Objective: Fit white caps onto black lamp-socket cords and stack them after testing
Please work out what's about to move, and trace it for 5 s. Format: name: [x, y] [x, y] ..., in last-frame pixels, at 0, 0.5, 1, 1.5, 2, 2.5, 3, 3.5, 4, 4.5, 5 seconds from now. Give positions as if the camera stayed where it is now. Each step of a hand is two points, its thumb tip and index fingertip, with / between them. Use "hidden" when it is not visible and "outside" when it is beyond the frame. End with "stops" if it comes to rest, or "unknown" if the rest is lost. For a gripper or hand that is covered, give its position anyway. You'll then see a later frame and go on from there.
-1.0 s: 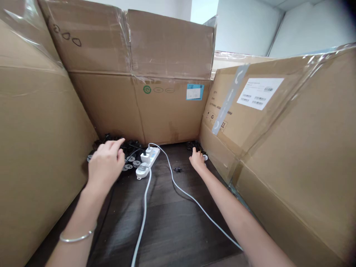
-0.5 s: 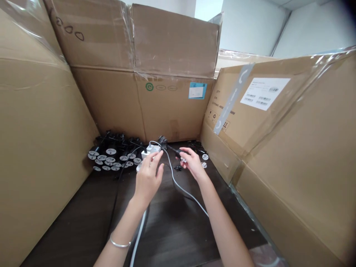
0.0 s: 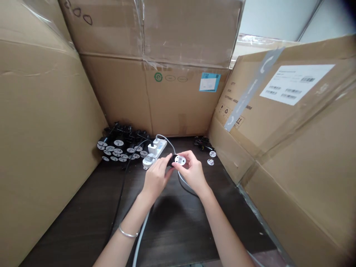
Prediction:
black lamp-socket cord: [171, 160] [174, 162] [174, 167] [173, 166] [174, 167] [171, 165] [171, 167] [171, 168] [173, 169] [173, 171] [173, 172]
round white cap: [180, 160] [182, 160] [182, 161] [177, 162] [178, 164] [177, 163] [178, 165] [177, 165] [178, 167] [179, 170] [179, 170]
left hand: [173, 168]/[173, 155] [174, 171]/[173, 156] [174, 171]/[177, 159] [173, 171]/[175, 158] [173, 173]/[176, 160] [172, 171]/[177, 160] [173, 175]/[180, 165] [171, 174]/[179, 166] [173, 175]/[179, 167] [175, 178]/[181, 170] [176, 178]/[180, 172]
right hand: [175, 163]/[178, 156] [185, 162]/[185, 163] [187, 160]/[188, 166] [179, 166]/[178, 169] [178, 168]/[173, 167] [188, 164]/[181, 164] [181, 166]/[174, 160] [180, 166]/[174, 160] [179, 170]/[175, 161] [183, 167]/[176, 163] [183, 167]/[176, 162]

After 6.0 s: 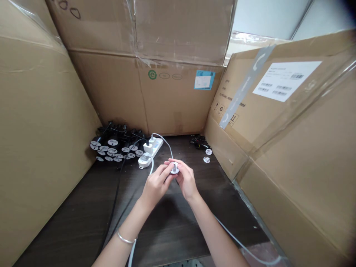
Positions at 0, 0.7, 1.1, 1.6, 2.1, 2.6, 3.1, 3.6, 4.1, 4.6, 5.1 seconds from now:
black lamp-socket cord: [172, 171] [168, 173] [170, 172] [170, 170] [169, 165] [169, 164] [170, 164] [170, 164] [169, 163] [169, 164] [171, 169]
round white cap: [174, 168] [173, 168] [172, 169] [172, 169] [170, 169] [169, 169] [170, 171] [169, 173] [170, 169] stops
left hand: [172, 176]/[175, 165] [171, 176]/[173, 165] [170, 176]/[173, 168] [172, 171]/[169, 164] [168, 166]/[170, 167] [166, 167]/[168, 166] [167, 169]/[169, 167] [167, 170]/[169, 169] [168, 169]/[170, 163] [169, 169]/[171, 164] [172, 171]/[171, 161]
right hand: [178, 165]/[170, 160] [176, 171]/[170, 161] [175, 171]/[169, 161] [176, 167]/[173, 158] [174, 166]/[169, 158] [172, 168]/[168, 162] [173, 169]/[169, 167] [173, 171]/[169, 167] [173, 169]/[170, 163] stops

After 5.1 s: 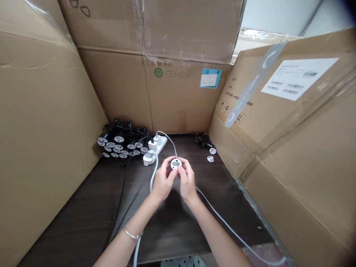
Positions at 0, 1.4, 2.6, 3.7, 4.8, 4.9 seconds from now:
black lamp-socket cord: [176, 166] [175, 153] [126, 116] hidden hidden hidden
round white cap: [176, 164] [174, 162] [128, 127] hidden hidden hidden
black lamp-socket cord: [201, 140] [201, 140] [201, 140] [201, 139] [176, 141] [165, 147]
left hand: [177, 168]/[176, 158] [175, 166]/[174, 154] [131, 129]/[128, 118] [148, 135]/[148, 125] [171, 160]/[170, 148] [167, 156]/[171, 151]
right hand: [180, 166]/[176, 160] [180, 164]/[177, 155] [174, 170]/[171, 160] [201, 142]/[201, 138] [182, 152]/[179, 152] [168, 165]/[164, 161]

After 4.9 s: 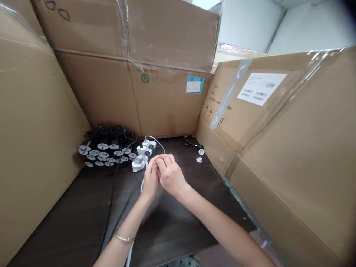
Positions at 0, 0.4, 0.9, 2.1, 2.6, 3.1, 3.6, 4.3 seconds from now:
black lamp-socket cord: [155, 152] [157, 161] [160, 161] stops
round white cap: [199, 159] [195, 155] [189, 149] [168, 159] [168, 163] [169, 168] [164, 165] [163, 164]
left hand: [157, 161]/[161, 155] [155, 159]/[158, 155] [158, 160]/[160, 155] [164, 164]/[161, 161] [163, 164]/[162, 157] [160, 162]/[161, 155] stops
right hand: [159, 169]/[154, 166] [194, 151]/[195, 141] [188, 149]/[186, 144] [170, 166]/[167, 165] [166, 170]/[163, 169] [165, 170]/[162, 170] [163, 169]/[165, 164] [164, 169]/[164, 163]

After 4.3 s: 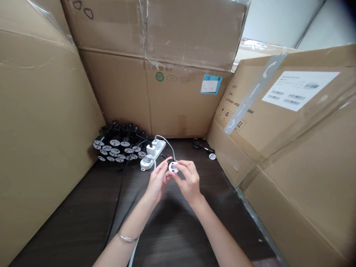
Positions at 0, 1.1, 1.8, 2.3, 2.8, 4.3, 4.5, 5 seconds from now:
black lamp-socket cord: [169, 164] [167, 165] [171, 172] [175, 173] [175, 172] [176, 174] [174, 164] [174, 171]
left hand: [169, 163]/[171, 157] [167, 162]/[170, 158] [177, 170]/[176, 163] [183, 173]/[179, 166] [178, 168]/[178, 162] [176, 170]/[179, 164] [174, 168]/[176, 161] [173, 168]/[174, 170]
right hand: [173, 173]/[174, 166] [171, 173]/[169, 160] [177, 167]/[172, 160] [175, 169]/[171, 163] [178, 167]/[173, 159] [180, 165]/[173, 161] [181, 164]/[176, 158] [178, 167]/[177, 166]

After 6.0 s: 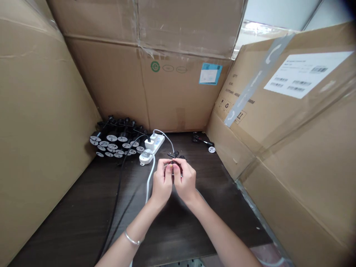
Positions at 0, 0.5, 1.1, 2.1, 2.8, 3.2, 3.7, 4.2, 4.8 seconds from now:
black lamp-socket cord: [174, 159] [174, 159] [176, 153] [121, 127] hidden hidden hidden hidden hidden
black lamp-socket cord: [202, 139] [202, 139] [202, 139] [202, 139] [200, 138] [191, 143] [187, 153] [189, 153] [185, 154]
round white cap: [212, 149] [212, 149] [212, 149] [212, 149] [213, 149] [172, 154] [177, 165] [175, 160] [173, 158]
left hand: [171, 165]/[172, 164] [170, 168]/[170, 161] [171, 161]/[172, 156] [135, 132]/[129, 132] [135, 137]/[135, 134] [172, 158]/[172, 149] [179, 164]/[178, 157] [176, 163]/[172, 156] [175, 163]/[174, 153]
right hand: [176, 165]/[172, 161] [175, 170]/[172, 160] [175, 164]/[172, 152] [186, 156]/[186, 146] [202, 139]/[201, 139] [188, 140]/[186, 140] [191, 147]/[188, 149] [192, 149]/[191, 150] [187, 151]/[186, 151]

